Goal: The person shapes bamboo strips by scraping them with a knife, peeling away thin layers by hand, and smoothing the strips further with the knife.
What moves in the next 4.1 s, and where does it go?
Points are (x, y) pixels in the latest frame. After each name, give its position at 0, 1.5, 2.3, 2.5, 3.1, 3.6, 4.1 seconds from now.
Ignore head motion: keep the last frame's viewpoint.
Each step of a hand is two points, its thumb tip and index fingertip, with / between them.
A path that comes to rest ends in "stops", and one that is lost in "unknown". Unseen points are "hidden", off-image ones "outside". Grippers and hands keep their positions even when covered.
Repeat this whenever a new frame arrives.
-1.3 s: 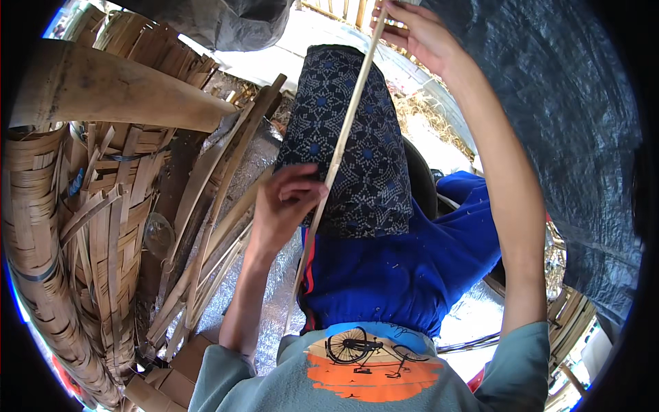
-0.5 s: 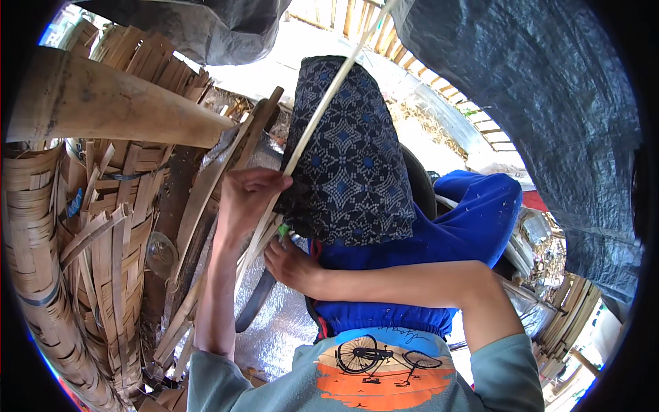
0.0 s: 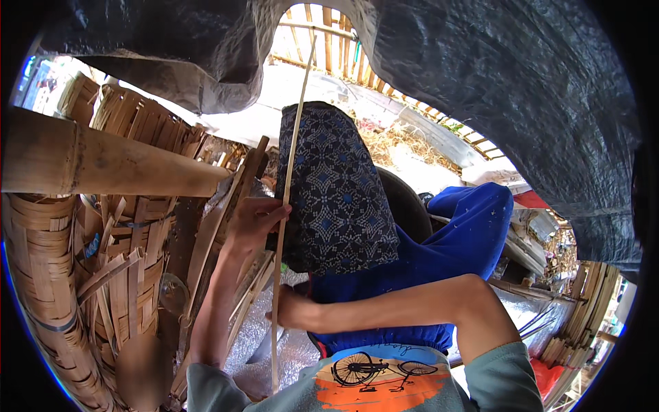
long thin bamboo strip: (285, 203) (319, 219) (336, 203) (349, 204) (322, 220) stops
long-bladed knife: hidden (389, 226) (428, 213) (437, 182) (346, 196) (354, 188) (362, 196)
left hand: (288, 208)/(287, 210) (318, 256)/(311, 265) (345, 186)/(337, 184) (347, 203)/(344, 203) (324, 219)/(326, 235) (314, 210)/(320, 224) (322, 219)/(315, 218)
right hand: (279, 319)/(283, 314) (425, 289)/(435, 259) (440, 260)/(435, 266) (462, 244)/(446, 254) (401, 225)/(401, 229) (410, 227)/(408, 232) (407, 227)/(410, 230)

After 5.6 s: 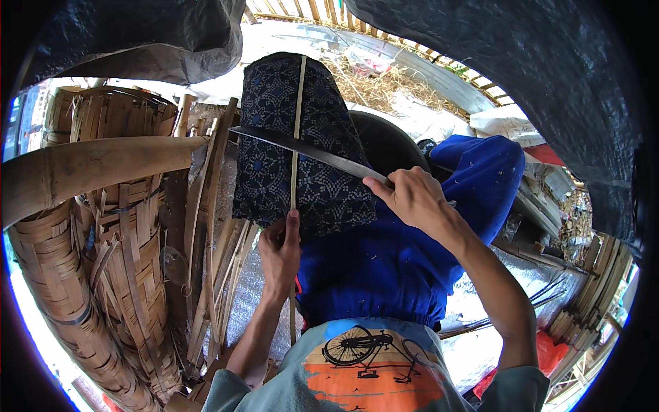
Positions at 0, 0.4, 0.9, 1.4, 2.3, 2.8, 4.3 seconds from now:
long thin bamboo strip: (293, 201) (307, 213) (292, 197) (281, 226) (293, 195) (297, 206) (283, 204)
long-bladed knife: (324, 158) (336, 98) (329, 116) (320, 111) (327, 142) (319, 137) (311, 127)
left hand: (293, 211)/(294, 243) (305, 231)/(307, 261) (291, 183)/(293, 218) (281, 231)/(276, 259) (297, 183)/(288, 210) (295, 203)/(293, 231) (287, 174)/(289, 201)
right hand: (368, 186)/(404, 200) (378, 137)/(380, 128) (382, 163)/(367, 141) (365, 155)/(374, 154) (379, 189)/(365, 168) (351, 174)/(382, 191) (338, 151)/(373, 173)

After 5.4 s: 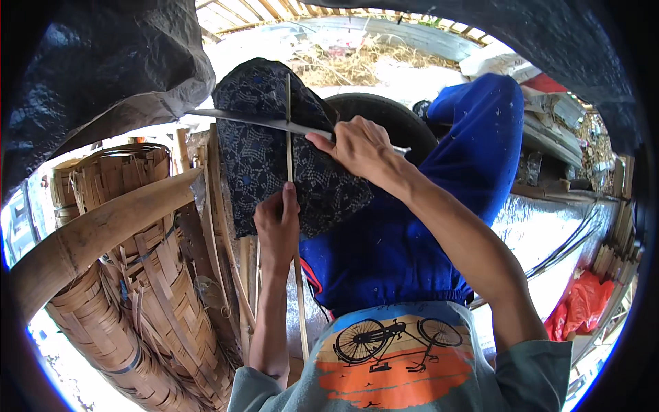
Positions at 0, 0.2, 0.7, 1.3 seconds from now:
long thin bamboo strip: (293, 216) (293, 215) (287, 196) (284, 198)
long-bladed knife: (288, 127) (284, 133) (286, 137) (288, 146)
left hand: (288, 182)/(294, 209) (287, 184)/(297, 211) (283, 192)/(292, 225) (283, 199)/(290, 232)
right hand: (314, 140)/(352, 148) (311, 144)/(352, 157) (313, 153)/(352, 166) (321, 161)/(356, 172)

